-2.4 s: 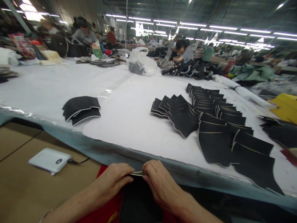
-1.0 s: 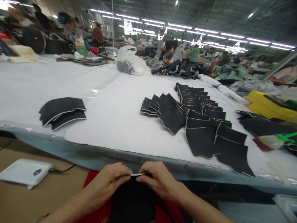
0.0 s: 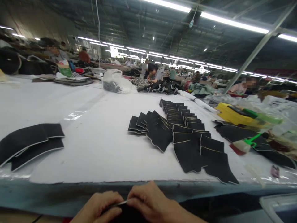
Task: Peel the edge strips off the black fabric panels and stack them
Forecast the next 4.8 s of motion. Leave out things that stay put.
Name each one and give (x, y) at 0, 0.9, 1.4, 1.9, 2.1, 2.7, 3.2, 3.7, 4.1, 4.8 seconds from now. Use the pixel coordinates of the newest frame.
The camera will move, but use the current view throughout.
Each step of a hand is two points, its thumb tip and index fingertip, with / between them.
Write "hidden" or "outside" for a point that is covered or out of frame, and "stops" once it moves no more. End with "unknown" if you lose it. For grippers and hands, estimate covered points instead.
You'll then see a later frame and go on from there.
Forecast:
black fabric panel: (128, 214) outside (71, 176) (27, 134) stops
black fabric panel: (161, 136) (161, 136) (158, 129) (136, 148) (114, 194) outside outside outside outside outside
left hand: (123, 201)/(123, 213) (118, 202)/(120, 207) unknown
right hand: (127, 204)/(126, 206) (127, 194)/(130, 204) (146, 147)/(153, 133) (147, 159)/(137, 150) (126, 209)/(117, 202) outside outside/(114, 220) outside outside outside

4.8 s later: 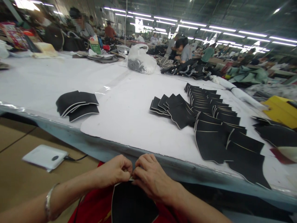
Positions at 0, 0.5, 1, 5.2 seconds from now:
black fabric panel: (132, 203) (133, 204) (135, 203) (76, 97)
black fabric panel: (181, 114) (181, 114) (181, 114) (138, 137)
left hand: (127, 176)/(126, 180) (132, 167)/(129, 179) (127, 179)/(130, 185) (139, 131)/(139, 129)
right hand: (133, 185)/(136, 180) (139, 184)/(137, 185) (139, 179)/(140, 182) (139, 151)/(142, 153)

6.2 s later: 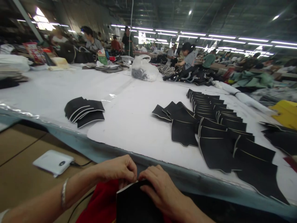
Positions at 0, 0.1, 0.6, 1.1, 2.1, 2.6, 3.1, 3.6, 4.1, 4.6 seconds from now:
black fabric panel: (137, 204) (136, 205) (132, 212) (134, 214) (131, 216) (133, 216) (134, 216) (138, 218) (139, 219) (137, 221)
left hand: (133, 180)/(134, 185) (133, 180)/(133, 184) (131, 186)/(129, 189) (131, 188)/(129, 192) (135, 178)/(131, 192) (127, 192)/(128, 200) (130, 195)/(132, 202) (136, 193)/(141, 198) (141, 195)/(139, 205) (143, 197)/(140, 209)
right hand: (143, 188)/(139, 184) (140, 189)/(137, 186) (132, 196)/(136, 192) (138, 196)/(138, 194) (143, 196)/(139, 199) (139, 189)/(140, 193) (139, 189)/(141, 197) (144, 198)/(144, 196) (144, 201)/(145, 198) (149, 205)/(149, 205)

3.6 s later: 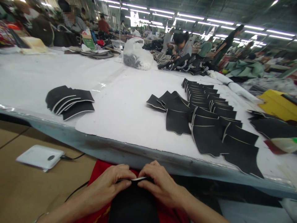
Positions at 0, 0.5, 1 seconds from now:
left hand: (130, 181)/(136, 184) (136, 182)/(134, 191) (138, 184)/(135, 194)
right hand: (139, 184)/(139, 182) (139, 187)/(140, 184) (143, 190)/(144, 190)

